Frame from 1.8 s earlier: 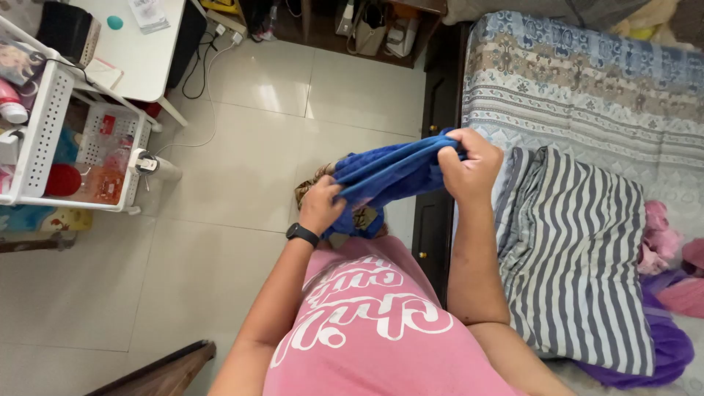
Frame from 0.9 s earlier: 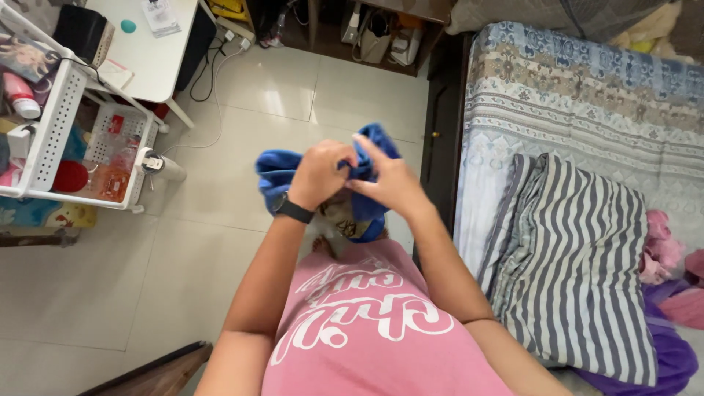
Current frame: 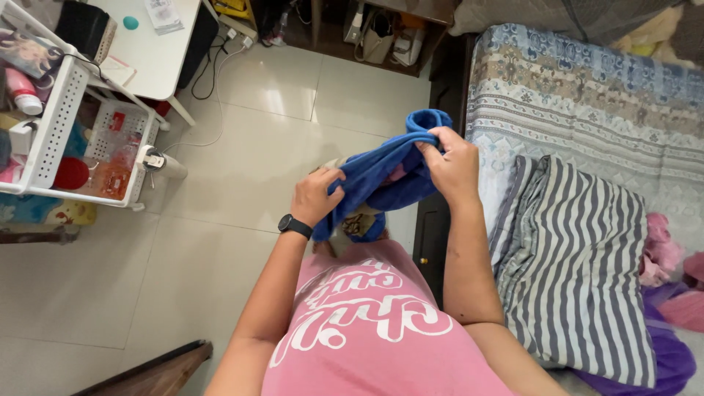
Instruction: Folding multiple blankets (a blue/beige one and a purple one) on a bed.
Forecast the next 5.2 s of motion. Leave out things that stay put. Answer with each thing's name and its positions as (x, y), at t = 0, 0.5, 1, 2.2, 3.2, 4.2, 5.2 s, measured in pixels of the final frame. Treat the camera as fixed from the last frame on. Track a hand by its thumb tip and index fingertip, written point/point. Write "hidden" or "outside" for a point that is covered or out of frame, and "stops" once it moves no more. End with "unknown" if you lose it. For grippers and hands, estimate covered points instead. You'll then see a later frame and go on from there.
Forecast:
blue and beige blanket: (380, 178) (389, 170) (377, 163) (367, 221) (394, 202) (384, 215) (420, 194)
left hand: (339, 187)/(341, 177) (318, 182)/(330, 168) (246, 159)/(256, 149) (354, 179)/(359, 176) (349, 202)/(348, 190) (389, 192)/(392, 178) (308, 164)/(311, 161)
right hand: (417, 140)/(422, 137) (446, 128)/(452, 125) (471, 117)/(478, 118) (368, 205)/(374, 164) (444, 166)/(444, 160) (405, 190)/(411, 181) (530, 140)/(548, 137)

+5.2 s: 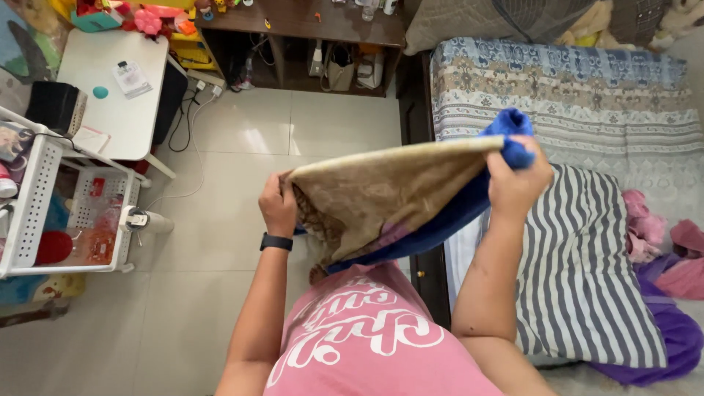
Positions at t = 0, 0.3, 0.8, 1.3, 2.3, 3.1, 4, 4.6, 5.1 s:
blue and beige blanket: (396, 200) (348, 214) (349, 200) (368, 200) (344, 237) (385, 186) (332, 177) (358, 184) (377, 191)
left hand: (289, 176)/(292, 173) (350, 185)/(351, 180) (331, 205)/(331, 194) (306, 232)/(306, 225) (349, 206)/(346, 201) (278, 208)/(276, 203) (36, 182)/(60, 176) (164, 160)/(166, 164) (207, 191)/(209, 205)
right hand: (491, 146)/(507, 143) (359, 198)/(369, 163) (370, 187)/(374, 176) (415, 174)/(420, 165) (355, 211)/(362, 207) (471, 129)/(478, 127) (521, 124)/(528, 127) (515, 125)/(523, 132) (509, 126)/(515, 130)

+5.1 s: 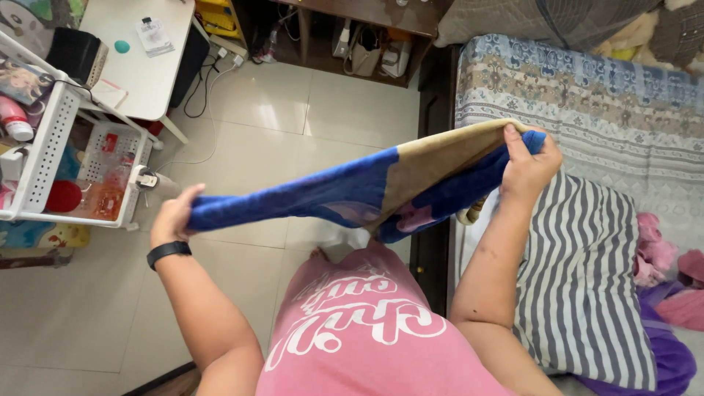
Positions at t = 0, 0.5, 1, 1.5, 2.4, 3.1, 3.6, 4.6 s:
blue and beige blanket: (374, 189) (347, 171) (316, 164) (334, 166) (320, 213) (338, 196) (374, 194) (350, 199)
left hand: (201, 186)/(202, 199) (74, 153)/(84, 135) (66, 149)/(76, 148) (251, 150)/(244, 133) (335, 194)/(338, 180) (306, 175)/(310, 169) (340, 200)/(333, 188) (320, 171)/(315, 173)
right hand: (510, 127)/(516, 131) (516, 124)/(523, 128) (475, 111)/(480, 115) (446, 73)/(454, 77) (337, 186)/(341, 168) (382, 163)/(379, 161) (452, 150)/(444, 148) (460, 153)/(454, 139)

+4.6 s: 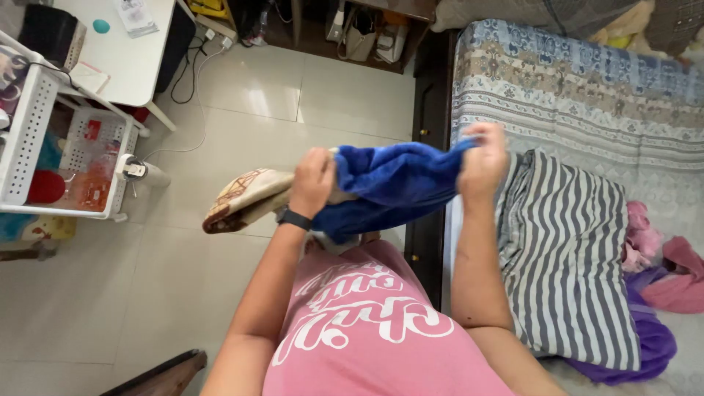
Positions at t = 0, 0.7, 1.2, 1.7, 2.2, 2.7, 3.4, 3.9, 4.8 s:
blue and beige blanket: (357, 189) (367, 191) (390, 176) (355, 146) (359, 196) (333, 196) (359, 137) (341, 137) (321, 167)
left hand: (329, 160)/(323, 161) (357, 191)/(355, 174) (320, 214)/(306, 205) (151, 102)/(150, 99) unknown
right hand: (474, 148)/(469, 133) (395, 158)/(397, 151) (462, 135)/(463, 124) (589, 132)/(575, 136) (700, 210)/(673, 218) (656, 169)/(628, 177) (365, 127)/(376, 145) (340, 177)/(358, 151) (372, 187)/(363, 167)

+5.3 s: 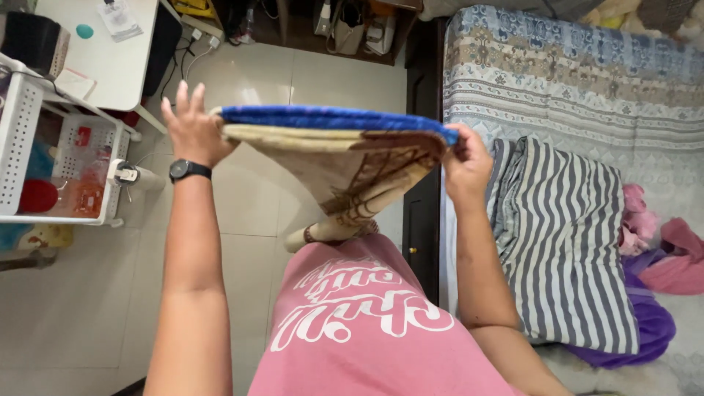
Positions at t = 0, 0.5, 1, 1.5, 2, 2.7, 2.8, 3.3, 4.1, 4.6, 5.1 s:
blue and beige blanket: (343, 160) (347, 112) (337, 88) (343, 104) (355, 114) (376, 99) (371, 96) (348, 182) (398, 148) (455, 156) (549, 138)
left hand: (238, 133)/(221, 131) (220, 78)/(217, 77) (206, 60)/(202, 29) (216, 42)/(213, 20) (229, 46)/(229, 42) (239, 26)/(238, 4) (239, 12)/outside (367, 52)/(364, 44) (387, 149)/(384, 88) (350, 111)/(350, 105) (476, 11)/outside
right hand: (439, 146)/(444, 129) (473, 105)/(485, 97) (500, 73)/(511, 61) (494, 83)/(501, 60) (488, 116)/(494, 92) (538, 114)/(556, 94) (524, 147)/(540, 120) (358, 297)/(342, 275) (445, 121)/(449, 110) (553, 136)/(561, 126) outside

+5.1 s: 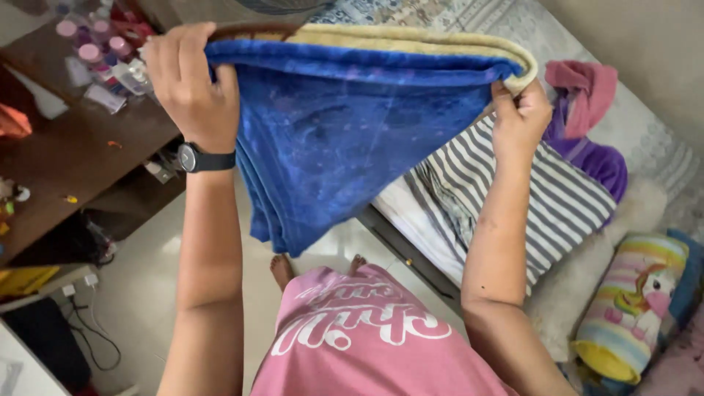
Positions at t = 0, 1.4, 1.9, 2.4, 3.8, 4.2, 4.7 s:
blue and beige blanket: (336, 126) (428, 7) (415, 36) (384, 107) (388, 107) (387, 103) (380, 111)
left hand: (208, 69)/(205, 31) outside outside (325, 149)/(316, 141) (329, 133)/(321, 127) (314, 115)/(310, 116) (317, 142)/(305, 133)
right hand: (498, 79)/(503, 74) (597, 59)/(599, 61) (486, 56)/(499, 43) (388, 212)/(386, 211) (384, 204)/(398, 205) (382, 217)/(385, 222) (379, 197)/(387, 214)

